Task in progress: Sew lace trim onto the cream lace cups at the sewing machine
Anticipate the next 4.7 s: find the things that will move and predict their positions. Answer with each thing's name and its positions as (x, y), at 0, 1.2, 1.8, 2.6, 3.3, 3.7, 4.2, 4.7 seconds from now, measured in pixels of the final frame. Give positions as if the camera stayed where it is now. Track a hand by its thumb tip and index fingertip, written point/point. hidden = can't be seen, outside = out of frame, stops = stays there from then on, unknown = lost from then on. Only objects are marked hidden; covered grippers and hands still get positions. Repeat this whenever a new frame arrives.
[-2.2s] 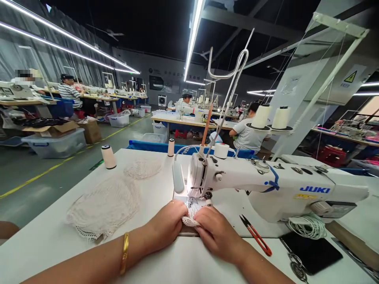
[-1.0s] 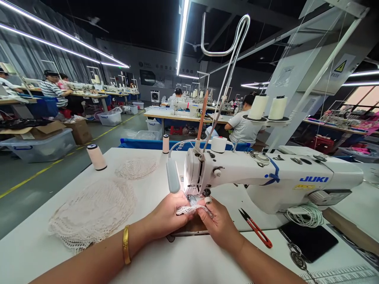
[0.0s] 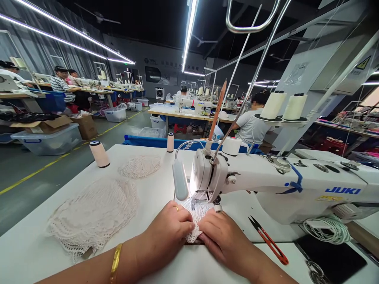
cream lace cup: (195, 218) (196, 214) (197, 211) (197, 209) (195, 206) (191, 212) (194, 237) (195, 241)
left hand: (187, 226)/(194, 234) (188, 229)/(193, 240) (187, 217)/(188, 227) (186, 218)/(193, 225) (186, 210)/(190, 216) (188, 217)/(179, 223) (184, 224)/(185, 230) (187, 230)/(187, 233)
right hand: (201, 231)/(205, 240) (207, 234)/(199, 243) (209, 229)/(195, 229) (209, 224)/(196, 226) (205, 218)/(195, 213) (207, 222)/(194, 218) (214, 221)/(201, 219) (209, 227)/(197, 230)

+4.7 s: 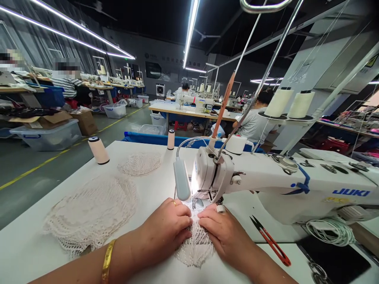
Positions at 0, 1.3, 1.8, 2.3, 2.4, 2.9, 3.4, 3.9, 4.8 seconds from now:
cream lace cup: (196, 240) (196, 219) (197, 211) (194, 206) (193, 206) (187, 211) (171, 247) (187, 249) (190, 256)
left hand: (188, 229)/(187, 232) (188, 224)/(190, 232) (186, 223)/(190, 232) (187, 215)/(188, 219) (187, 216)/(189, 217) (181, 225)/(178, 228) (176, 210)/(177, 209) (179, 217)/(180, 222) (187, 219)/(195, 225)
right hand: (210, 226)/(198, 229) (211, 227)/(196, 227) (209, 228)/(194, 228) (209, 219)/(195, 209) (209, 219)/(195, 208) (203, 231)/(186, 220) outside/(175, 280) (195, 241)/(197, 217) (199, 227)/(200, 236)

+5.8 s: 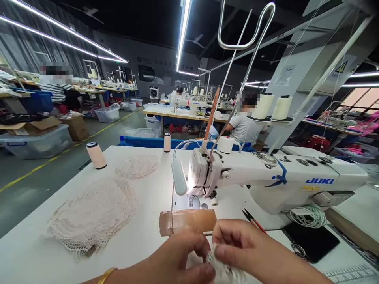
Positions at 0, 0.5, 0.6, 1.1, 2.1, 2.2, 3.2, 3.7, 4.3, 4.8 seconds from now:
cream lace cup: (220, 270) (202, 250) (203, 248) (203, 244) (204, 237) (204, 238) (197, 212) (197, 210) (196, 208) (196, 207)
left hand: (202, 259)/(204, 258) (188, 222)/(187, 233) (188, 220)/(187, 232) (187, 218)/(193, 222) (187, 214)/(191, 219) (187, 214)/(190, 219) (186, 218)/(191, 227) (188, 215)/(190, 223) (185, 216)/(189, 221) (184, 206)/(189, 207)
right hand: (210, 251)/(217, 254) (198, 215)/(200, 217) (201, 214)/(200, 217) (201, 217)/(193, 221) (205, 211)/(194, 210) (205, 210)/(195, 210) (198, 232)/(201, 234) (199, 226)/(202, 231) (200, 220)/(200, 225) (200, 217)/(194, 213)

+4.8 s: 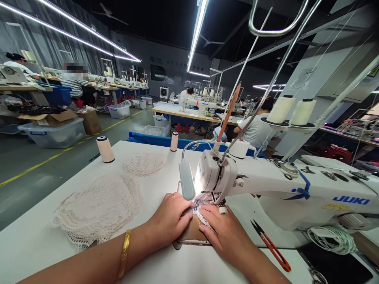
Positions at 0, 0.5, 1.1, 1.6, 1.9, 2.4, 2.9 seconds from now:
cream lace cup: (200, 211) (192, 207) (194, 218) (194, 219) (194, 217) (193, 213) (192, 208)
left hand: (188, 209)/(193, 211) (185, 214)/(180, 217) (189, 221)/(188, 231) (191, 223)/(191, 230) (191, 222)/(190, 230) (190, 223)/(187, 236) (189, 219)/(191, 229)
right hand: (204, 223)/(198, 217) (205, 225)/(198, 214) (208, 224)/(201, 228) (208, 223)/(200, 226) (209, 222)/(200, 223) (209, 227)/(197, 228) (208, 222)/(197, 223)

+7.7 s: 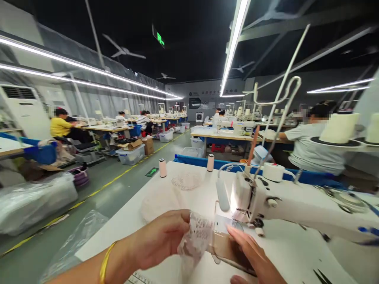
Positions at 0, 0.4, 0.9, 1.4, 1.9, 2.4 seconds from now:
cream lace cup: (195, 241) (231, 279) (231, 261) (234, 272) stops
left hand: (191, 234)/(196, 232) (218, 244)/(214, 238) (244, 259)/(246, 264) (237, 248)/(231, 256) (239, 248)/(238, 253) (239, 252)/(235, 250)
right hand: (231, 273)/(227, 232) (234, 267)/(225, 265) (235, 257)/(241, 251) (240, 248)/(243, 260) stops

